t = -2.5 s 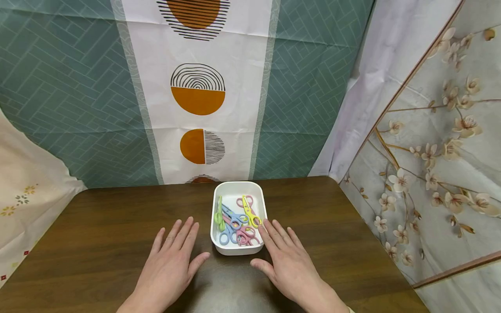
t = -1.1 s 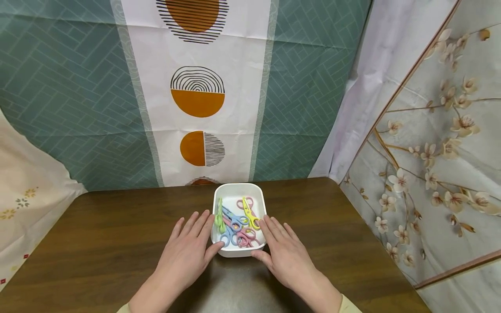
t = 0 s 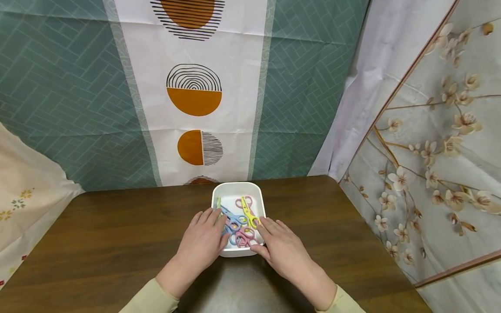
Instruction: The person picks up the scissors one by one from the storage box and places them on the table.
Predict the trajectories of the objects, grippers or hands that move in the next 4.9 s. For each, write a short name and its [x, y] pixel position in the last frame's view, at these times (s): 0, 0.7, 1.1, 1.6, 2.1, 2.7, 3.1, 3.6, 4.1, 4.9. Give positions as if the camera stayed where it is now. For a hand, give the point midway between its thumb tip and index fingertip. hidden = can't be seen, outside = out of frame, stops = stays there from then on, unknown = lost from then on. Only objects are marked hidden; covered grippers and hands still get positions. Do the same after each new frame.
right hand: [252, 236] [252, 241] [253, 244] stops

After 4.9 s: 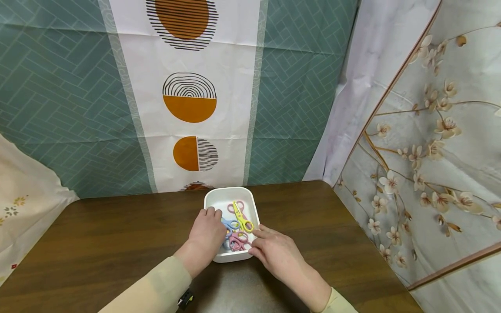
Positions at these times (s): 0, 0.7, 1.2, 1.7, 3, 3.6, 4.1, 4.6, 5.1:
green scissors: hidden [210, 210] [213, 214] [211, 214] [209, 214] [204, 215] [199, 215] [189, 214] [176, 218]
left hand: [212, 234] [211, 233] [210, 233] [211, 232] [208, 229] [204, 229] [199, 226] [188, 225] [175, 228]

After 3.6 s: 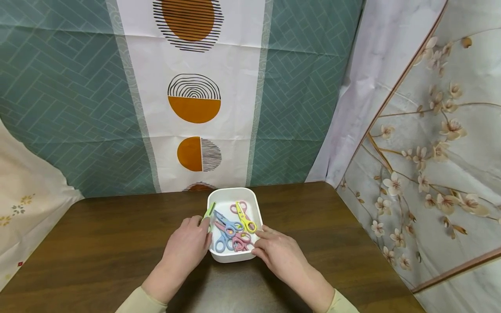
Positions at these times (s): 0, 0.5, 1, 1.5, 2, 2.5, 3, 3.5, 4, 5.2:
green scissors: [208, 215] [203, 214] [193, 214] [180, 217] [170, 218] [160, 222] [149, 223] [142, 223] [138, 224] [125, 225]
left hand: [207, 229] [202, 226] [191, 225] [179, 228] [169, 229] [159, 230] [148, 232] [141, 234] [136, 234] [122, 237]

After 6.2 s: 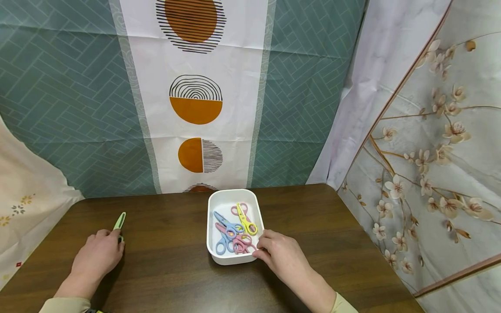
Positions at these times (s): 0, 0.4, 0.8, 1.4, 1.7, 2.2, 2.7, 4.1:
green scissors: [117, 227] [112, 227] [111, 230] [99, 231] [93, 232] [88, 231] [83, 231] [81, 231]
left hand: [114, 238] [108, 239] [110, 248] [99, 248] [92, 248] [86, 247] [82, 248] [77, 250]

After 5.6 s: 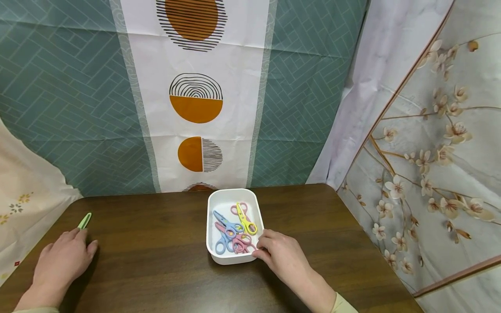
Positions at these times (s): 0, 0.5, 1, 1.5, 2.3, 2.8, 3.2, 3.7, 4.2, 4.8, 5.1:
left hand: [86, 240] [104, 232] [126, 229] [149, 228] [182, 232] [196, 235] [207, 237] [220, 237] [227, 234] [231, 230] [234, 230]

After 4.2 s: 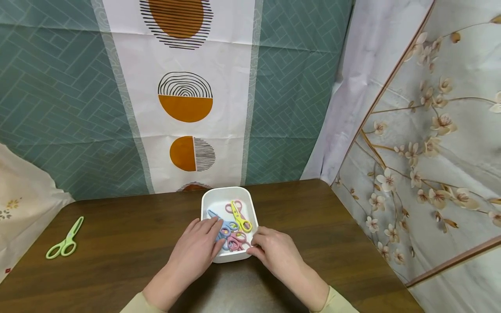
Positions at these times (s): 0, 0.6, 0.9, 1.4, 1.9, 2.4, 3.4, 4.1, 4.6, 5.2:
left hand: [221, 232] [225, 228] [228, 229] [229, 228] [230, 232] [231, 235] [228, 236] [227, 232] stops

